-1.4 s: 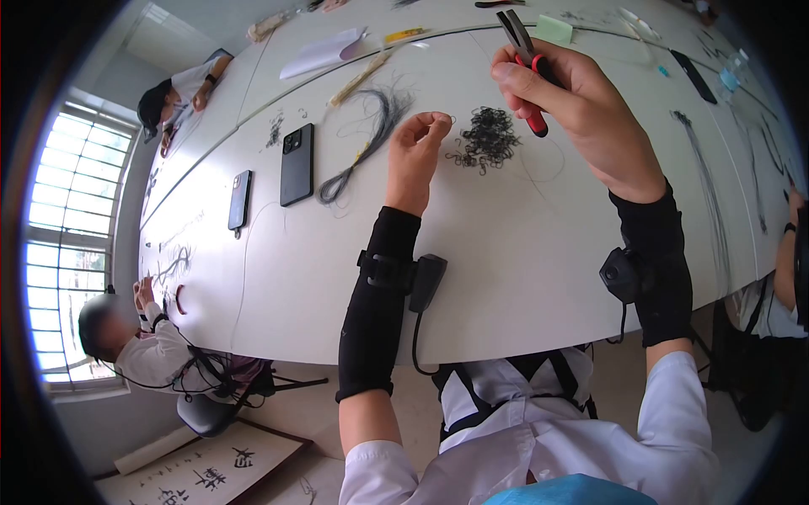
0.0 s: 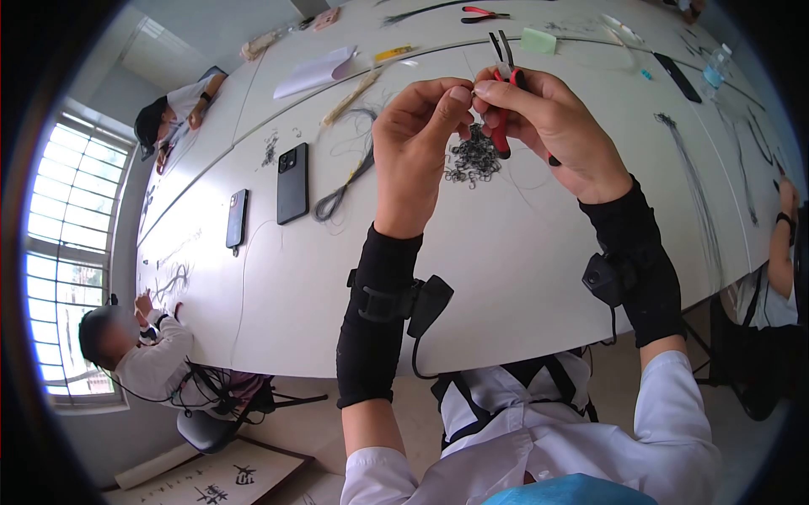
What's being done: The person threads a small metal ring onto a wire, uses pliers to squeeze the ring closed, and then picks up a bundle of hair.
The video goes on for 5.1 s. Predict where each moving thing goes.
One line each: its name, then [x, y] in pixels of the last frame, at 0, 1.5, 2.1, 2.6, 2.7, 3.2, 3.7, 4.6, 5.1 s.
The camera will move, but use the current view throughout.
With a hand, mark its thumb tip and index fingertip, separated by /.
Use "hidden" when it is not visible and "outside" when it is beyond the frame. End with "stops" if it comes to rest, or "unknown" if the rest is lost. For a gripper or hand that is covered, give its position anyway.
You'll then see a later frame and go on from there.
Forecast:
red and black pliers: [504, 78] [499, 87] [500, 91] [499, 90] [500, 90] [499, 99] [497, 101] [615, 84] [631, 93]
small metal hook ring: [473, 87] [464, 91] hidden hidden hidden hidden hidden [527, 219] [504, 184]
thin wire strand: [526, 187] [517, 188] [516, 187] [516, 187] [516, 187] [513, 186] [513, 186] [573, 105] [546, 144]
left hand: [458, 92]/[469, 88] [454, 91]/[465, 93] [458, 91]/[469, 94] [460, 91]/[475, 100] [462, 91]/[473, 96] [474, 104]/[478, 105] [474, 100]/[478, 103] [502, 199]/[508, 191] [525, 214]/[526, 208]
right hand: [486, 85]/[476, 99] [476, 91]/[474, 107] [478, 100]/[479, 112] [481, 102]/[484, 109] [480, 101]/[483, 107] [488, 108]/[498, 102] [487, 111]/[497, 107] [604, 30]/[602, 46] [629, 28]/[624, 46]

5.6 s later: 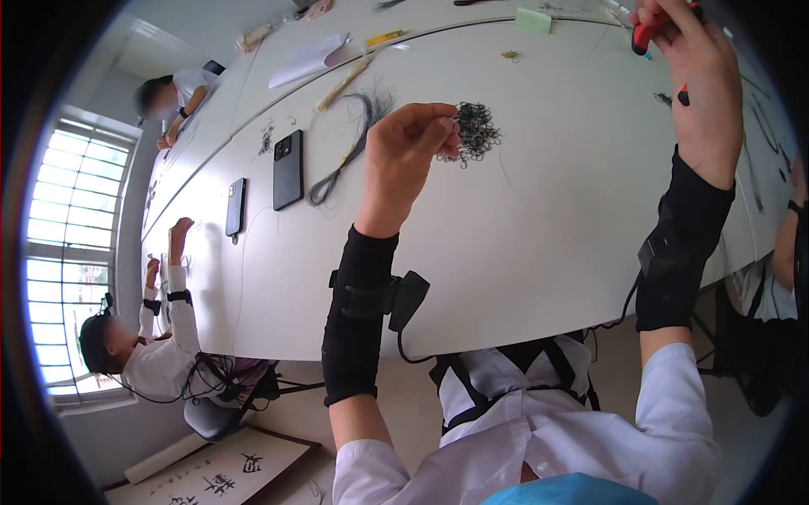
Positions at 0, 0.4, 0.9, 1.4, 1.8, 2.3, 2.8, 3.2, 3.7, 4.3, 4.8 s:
red and black pliers: [651, 25] [498, 35] [494, 50] [494, 57] [477, 63] [502, 41] [498, 42] [480, 61] [484, 51] [615, 27] [520, 39]
small metal hook ring: [456, 117] hidden hidden hidden hidden [454, 48] [462, 61] [434, 45] [412, 41] [235, 125] [444, 90]
thin wire strand: [501, 158] [509, 125] [498, 131] [492, 136] [506, 159] [516, 127] [512, 126] [500, 141] [501, 127] [483, 94] [464, 66]
left hand: [446, 120]/[454, 114] [436, 50]/[457, 45] [441, 55]/[459, 51] [443, 57]/[460, 63] [421, 49]/[447, 62] [443, 51]/[456, 63] [449, 63]/[467, 70] [427, 57]/[443, 56] [404, 49]/[426, 49] [228, 136]/[242, 132] [442, 95]/[444, 96]
right hand: outside [470, 45]/[470, 54] [469, 63]/[475, 63] [460, 67]/[473, 68] [454, 71]/[462, 74] [462, 49]/[468, 52] [469, 48]/[476, 56] [447, 73]/[451, 79] [453, 65]/[470, 86] outside [498, 52]/[485, 60]

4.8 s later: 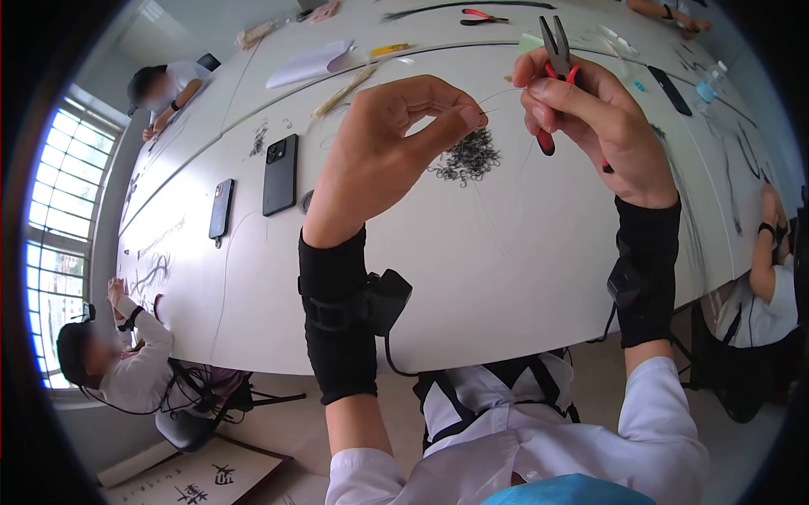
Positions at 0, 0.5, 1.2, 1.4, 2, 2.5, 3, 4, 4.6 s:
red and black pliers: [560, 76] [560, 78] [527, 93] [523, 94] [528, 95] [525, 90] [529, 92] [519, 98] [521, 98]
small metal hook ring: [484, 114] [474, 116] [471, 114] [472, 115] [470, 118] [479, 110] [464, 110] [472, 112] [472, 110]
thin wire strand: [503, 92] [505, 132] [483, 198] [479, 205] [483, 207] stops
left hand: [479, 118]/[475, 118] [459, 119]/[457, 115] [458, 119]/[456, 113] [459, 119]/[456, 112] [458, 115]/[450, 107] [464, 118]/[464, 108] [457, 113]/[449, 107] [462, 121]/[459, 111] [463, 119]/[461, 112]
right hand: [540, 86]/[521, 89] [526, 94]/[507, 81] [481, 118]/[488, 119] [483, 112]/[485, 114] [493, 108]/[497, 119] [490, 107]/[491, 114] [490, 109]/[495, 112] [482, 118]/[489, 130] [485, 116]/[491, 128]

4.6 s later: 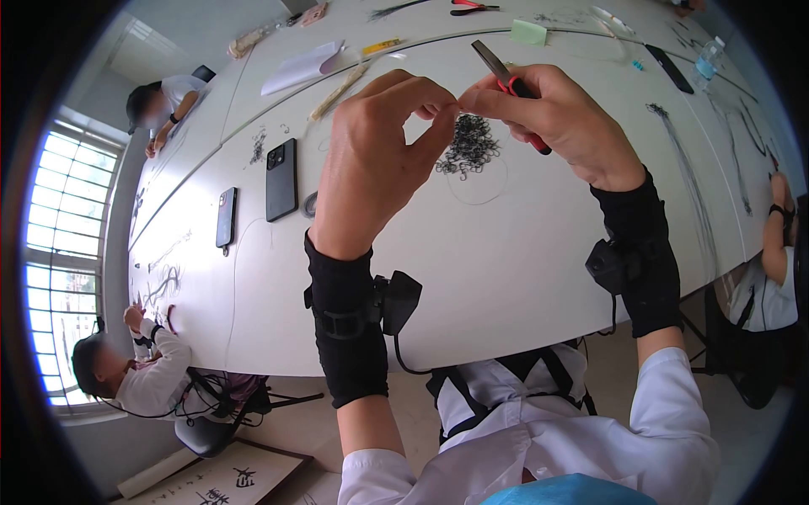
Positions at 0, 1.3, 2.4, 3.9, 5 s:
red and black pliers: [508, 85] [510, 79] [519, 66] [523, 66] [535, 54]
small metal hook ring: [458, 102] [465, 98] [464, 88] [466, 72] [484, 79]
thin wire strand: [478, 203] [492, 200] [487, 204] [491, 209] [494, 201]
left hand: [450, 112]/[447, 105] [455, 110]/[450, 101] [455, 100]/[451, 95] [460, 84]/[452, 77] [472, 87]/[466, 77]
right hand: [470, 107]/[481, 118] [476, 99]/[478, 113] [480, 78]/[480, 93] [478, 79]/[473, 87] [491, 68]/[490, 78]

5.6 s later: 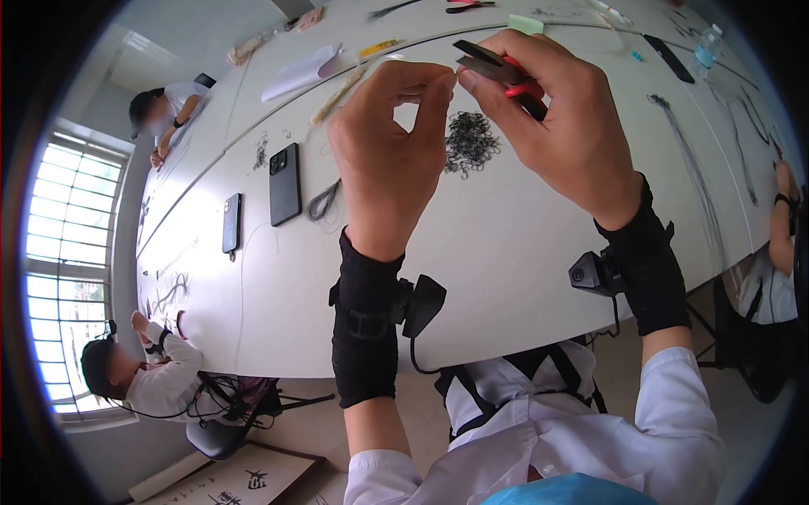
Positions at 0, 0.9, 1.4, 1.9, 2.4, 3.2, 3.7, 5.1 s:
red and black pliers: [508, 76] [526, 57] [504, 82] [514, 65] [530, 53] [511, 67] [528, 53] [519, 67]
small metal hook ring: [455, 73] [482, 88] [450, 69] [456, 68] [482, 82] [459, 70] [477, 79] [460, 68]
left hand: [445, 83]/[438, 78] [465, 95]/[460, 91] [440, 79]/[438, 82] [445, 82]/[443, 82] [465, 90]/[461, 91] [446, 84]/[443, 86] [464, 88]/[460, 88] [451, 75]/[449, 84]
right hand: [467, 83]/[478, 62] [475, 71]/[484, 70] [461, 90]/[473, 81] [468, 77]/[484, 81] [482, 65]/[489, 68] [472, 84]/[490, 85] [483, 69]/[493, 69] [480, 81]/[490, 88]

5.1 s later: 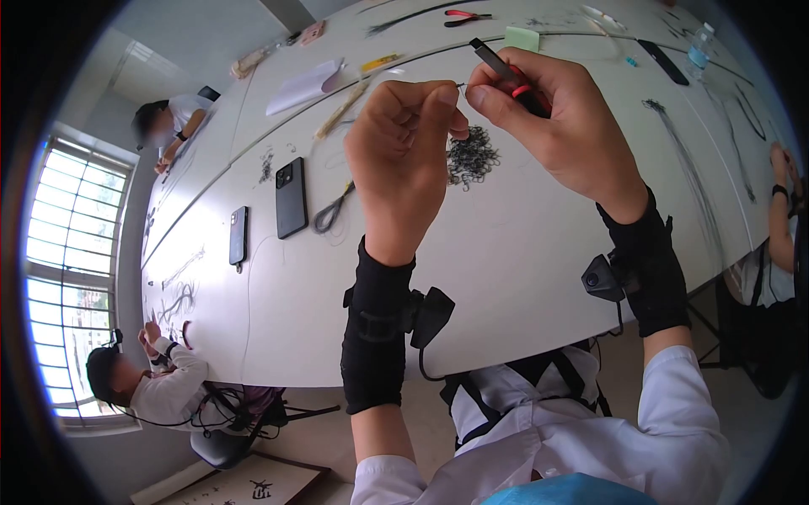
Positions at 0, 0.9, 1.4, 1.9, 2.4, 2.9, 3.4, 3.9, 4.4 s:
red and black pliers: [514, 82] [529, 65] [515, 80] [513, 108] [530, 73] [503, 86] [509, 79] [511, 81] [506, 86]
small metal hook ring: [459, 85] [481, 97] [470, 88] [462, 92] [490, 105] [478, 102] [467, 100] [457, 98] [448, 102]
left hand: [451, 92]/[449, 100] [472, 100]/[476, 101] [460, 95]/[455, 103] [448, 100]/[442, 100] [475, 120]/[468, 115] [433, 79]/[432, 73] [427, 83]/[442, 84] [432, 85]/[450, 88] [429, 93]/[444, 98]
right hand: [478, 96]/[488, 103] [480, 74]/[486, 72] [473, 91]/[484, 96] [470, 111]/[479, 103] [489, 90]/[483, 91] [466, 104]/[449, 100] [467, 93]/[454, 103] [469, 93]/[470, 104] [465, 105]/[461, 115]

